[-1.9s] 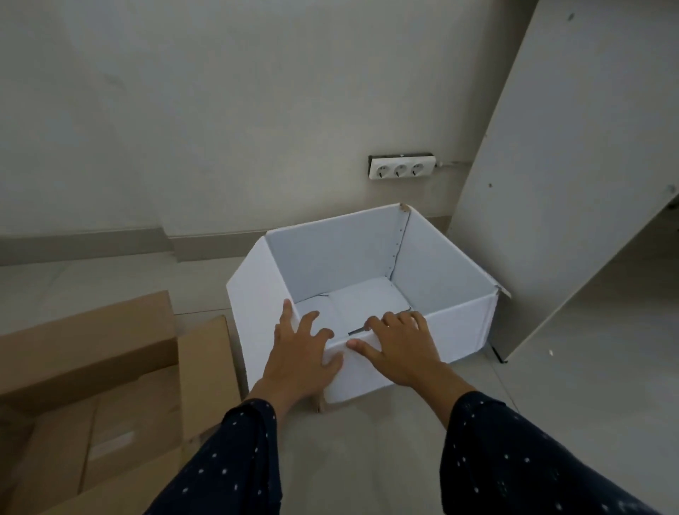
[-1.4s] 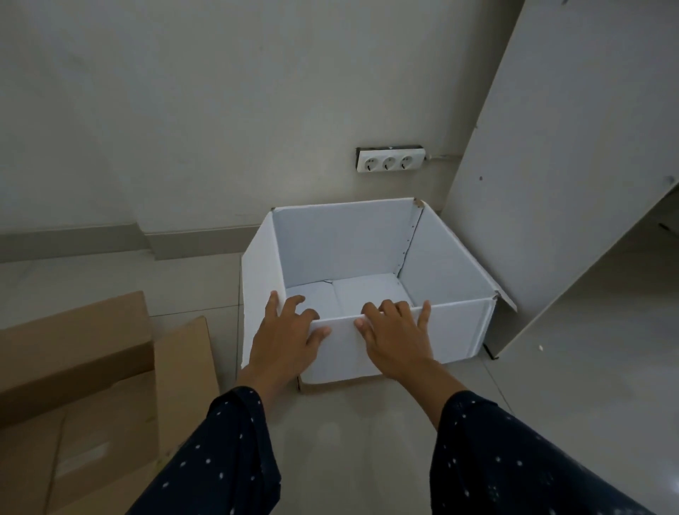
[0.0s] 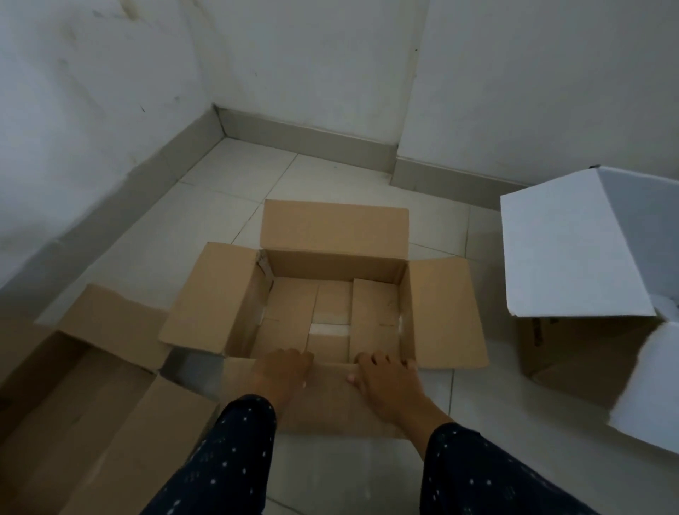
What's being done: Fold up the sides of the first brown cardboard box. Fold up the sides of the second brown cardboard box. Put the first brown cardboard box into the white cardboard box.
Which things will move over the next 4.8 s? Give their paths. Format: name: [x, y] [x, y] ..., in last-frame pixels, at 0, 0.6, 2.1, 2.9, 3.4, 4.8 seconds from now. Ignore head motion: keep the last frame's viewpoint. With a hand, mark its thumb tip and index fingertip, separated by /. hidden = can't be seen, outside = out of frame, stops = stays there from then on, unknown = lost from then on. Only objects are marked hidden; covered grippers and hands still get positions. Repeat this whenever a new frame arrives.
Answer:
wide brown cardboard box: [329, 313] [387, 251] [365, 255] [367, 252] [373, 248] [340, 252]
small brown cardboard box with tape and lettering: [85, 414] [85, 414] [149, 307] [131, 264] [151, 251] [151, 251]
left hand: [301, 378]/[302, 360] [360, 302]/[359, 274] [242, 293]/[199, 296] [226, 266]/[212, 253] [278, 260]/[244, 246] [247, 241]/[245, 241]
right hand: [352, 373]/[362, 364] [410, 298]/[414, 306] [321, 298]/[337, 272] [326, 315]/[337, 283] [359, 297]/[366, 271] [431, 268]/[431, 248]

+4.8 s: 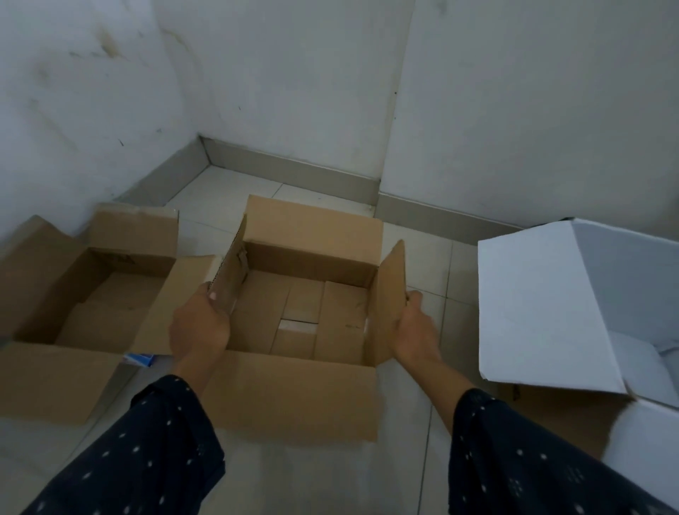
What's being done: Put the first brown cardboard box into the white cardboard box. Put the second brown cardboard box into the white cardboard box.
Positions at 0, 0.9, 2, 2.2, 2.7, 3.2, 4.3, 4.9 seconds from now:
wide brown cardboard box: [302, 313] [498, 180] [580, 313] [576, 335] [557, 343] [653, 328] stops
small brown cardboard box with tape and lettering: [95, 308] [95, 308] [95, 308] [95, 308] [95, 308] [95, 308] [108, 323] [187, 324]
left hand: [209, 294]/[209, 291] [544, 96]/[509, 111] [645, 292]/[644, 231] [633, 302]/[633, 246] [621, 325]/[603, 279] [370, 286]/[357, 243] [183, 361]/[185, 357] [104, 331]/[95, 330]
right hand: [403, 323]/[404, 300] outside outside outside outside [502, 280]/[507, 241] [229, 327]/[249, 314] [288, 310]/[294, 305]

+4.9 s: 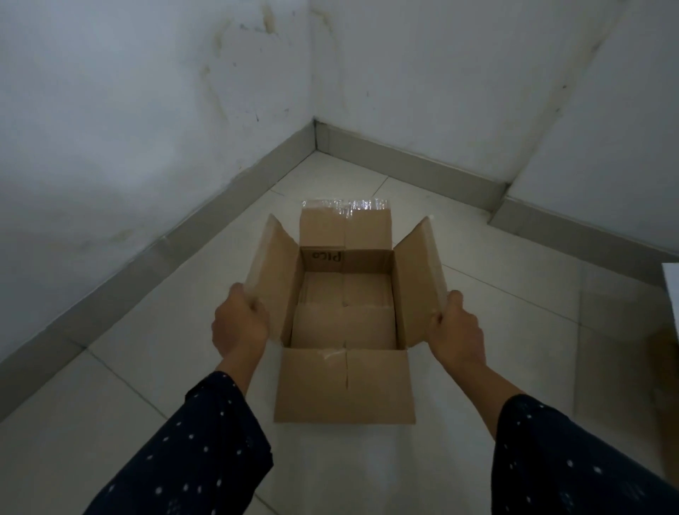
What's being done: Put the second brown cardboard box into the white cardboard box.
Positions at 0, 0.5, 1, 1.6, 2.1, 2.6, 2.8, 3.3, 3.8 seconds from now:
white cardboard box: [669, 329] [669, 329] [669, 329] [669, 329] [669, 329] outside outside [623, 365] [603, 328]
small brown cardboard box with tape and lettering: [345, 308] [490, 270] outside outside outside outside stops
left hand: [254, 301]/[244, 298] [362, 236]/[363, 244] outside outside outside outside outside outside outside
right hand: [439, 311]/[443, 307] [614, 272]/[608, 270] outside outside outside outside outside outside outside

